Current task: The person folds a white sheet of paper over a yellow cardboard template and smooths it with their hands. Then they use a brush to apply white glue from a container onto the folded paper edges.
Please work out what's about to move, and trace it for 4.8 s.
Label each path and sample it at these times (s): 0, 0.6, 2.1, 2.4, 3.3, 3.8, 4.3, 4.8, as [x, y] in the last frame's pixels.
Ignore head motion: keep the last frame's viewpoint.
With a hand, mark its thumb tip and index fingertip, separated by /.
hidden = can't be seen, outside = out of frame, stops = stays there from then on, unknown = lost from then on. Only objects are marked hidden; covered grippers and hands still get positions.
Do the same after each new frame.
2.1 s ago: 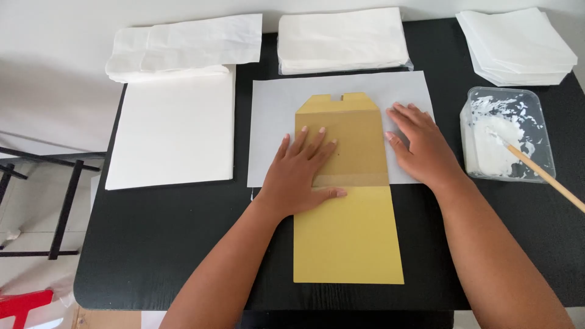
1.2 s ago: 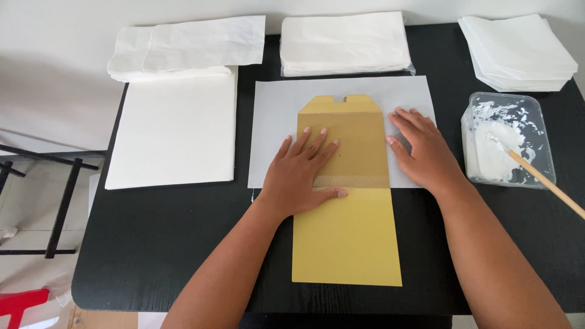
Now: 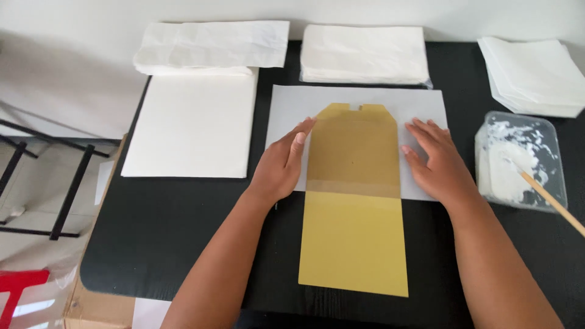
left hand: [301, 132]/[315, 117] [331, 226]/[330, 155] [334, 218]/[331, 156] [333, 219]/[333, 156] [335, 223]/[333, 156] [348, 170]/[337, 125] [357, 160]/[341, 117] [352, 154]/[342, 117]
right hand: [406, 147]/[406, 127] [401, 152]/[407, 129] [404, 151]/[405, 126] [404, 152]/[405, 128] [416, 146]/[439, 119] [438, 137]/[471, 117] [442, 143]/[450, 127] [409, 143]/[395, 142]

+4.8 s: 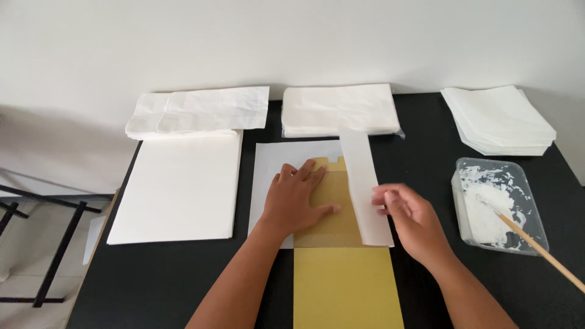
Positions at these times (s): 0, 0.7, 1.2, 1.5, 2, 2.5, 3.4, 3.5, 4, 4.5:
white paper sheet: [329, 192] [330, 195] [325, 195] [335, 209] [339, 215] [338, 214] [337, 210] [338, 210] [342, 212] [343, 211]
yellow cardboard template: [341, 247] [341, 247] [341, 247] [353, 264] [355, 271] stops
left hand: [335, 206]/[323, 169] [320, 192]/[315, 169] [322, 194]/[314, 172] [329, 199]/[320, 180] [370, 244]/[376, 206] [363, 244]/[372, 207] [360, 242]/[372, 208] [360, 242]/[372, 208] [389, 256]/[401, 225] [390, 208]/[395, 170]
right hand: [387, 194]/[374, 193] [373, 211]/[360, 192] [330, 261]/[337, 221] [341, 280]/[347, 238] [368, 298]/[407, 250] [368, 297]/[415, 253] [379, 303]/[400, 257] [376, 306]/[395, 259] [375, 306]/[390, 263] [378, 305]/[385, 265]

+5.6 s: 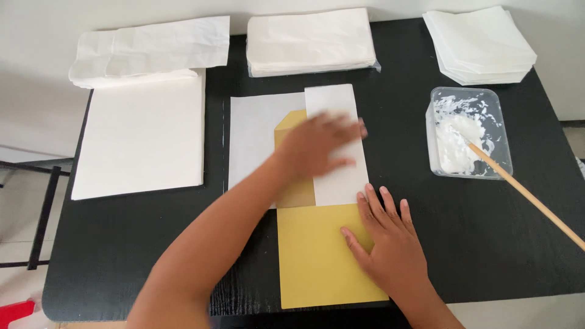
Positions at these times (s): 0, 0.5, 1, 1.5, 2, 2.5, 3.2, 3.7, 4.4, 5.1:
left hand: [353, 161]/[364, 132] [370, 137]/[371, 93] [353, 123]/[363, 102] [369, 181]/[383, 154] [358, 101]/[360, 77] [359, 188]/[370, 161] [393, 156]/[389, 121] [350, 194]/[348, 151] [338, 242]/[334, 191] [260, 169]/[252, 142]
right hand: [346, 233]/[359, 194] [347, 233]/[359, 194] [347, 233]/[360, 194] [345, 233]/[359, 193] [347, 233]/[360, 194] [347, 234]/[358, 195] [348, 232]/[360, 194] [348, 232]/[359, 195] [352, 192]/[348, 164] [307, 144]/[307, 119]

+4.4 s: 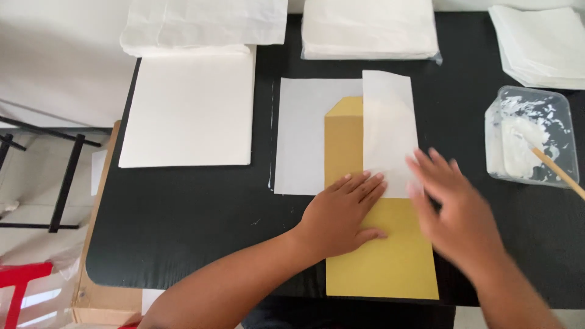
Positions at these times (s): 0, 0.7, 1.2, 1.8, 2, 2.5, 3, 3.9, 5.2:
left hand: [385, 236]/[384, 183] [308, 154]/[301, 126] [316, 166]/[302, 124] [319, 194]/[311, 130] [315, 181]/[308, 123] [309, 151]/[293, 114] [311, 129]/[269, 74] [353, 172]/[361, 143] [376, 199]/[360, 139]
right hand: [413, 186]/[406, 156] [357, 133]/[358, 107] [359, 130]/[358, 106] [360, 131]/[358, 105] [359, 131]/[357, 107] [362, 131]/[358, 109] [361, 132]/[358, 110] [363, 132]/[358, 109] [366, 128]/[363, 106]

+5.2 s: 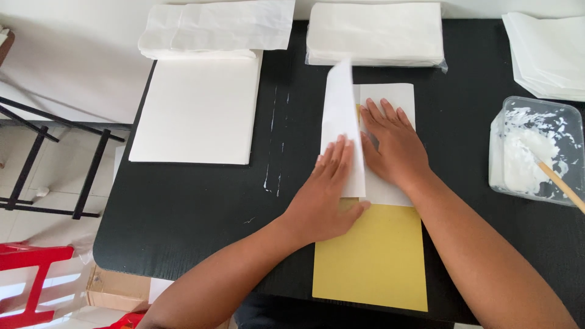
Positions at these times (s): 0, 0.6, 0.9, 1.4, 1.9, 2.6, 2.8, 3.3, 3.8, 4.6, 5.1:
left hand: [364, 205]/[352, 144] [363, 216]/[367, 173] [359, 208]/[362, 170] [359, 213]/[365, 176] [361, 221]/[367, 180] [373, 241]/[369, 180] unknown
right hand: [363, 134]/[361, 112] [363, 127]/[370, 102] [378, 125]/[377, 97] [372, 130]/[374, 107] [374, 129]/[377, 104] [373, 126]/[376, 102] [364, 128]/[372, 102] [357, 134]/[363, 113] [350, 140]/[362, 114] [357, 135]/[362, 114] [364, 131]/[361, 113]

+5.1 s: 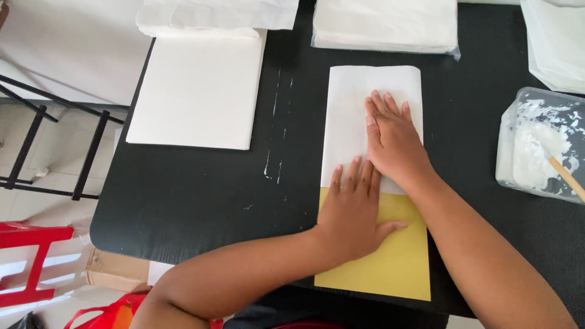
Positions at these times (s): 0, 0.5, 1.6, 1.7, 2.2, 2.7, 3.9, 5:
white paper sheet: [374, 128] [370, 126] [367, 126] [366, 127] [376, 128] [388, 129] [369, 127] [369, 128]
left hand: [404, 227]/[376, 169] [400, 232]/[378, 190] [404, 224]/[378, 169] [404, 226]/[374, 175] [385, 210]/[372, 172] [351, 200]/[343, 183] [404, 225]/[378, 181] [404, 226]/[380, 169]
right hand: [368, 120]/[366, 101] [328, 166]/[315, 145] [307, 120]/[317, 93] [308, 143]/[315, 117] [252, 210]/[260, 182] [292, 169]/[290, 162] [320, 146]/[324, 120] [314, 152]/[309, 90]

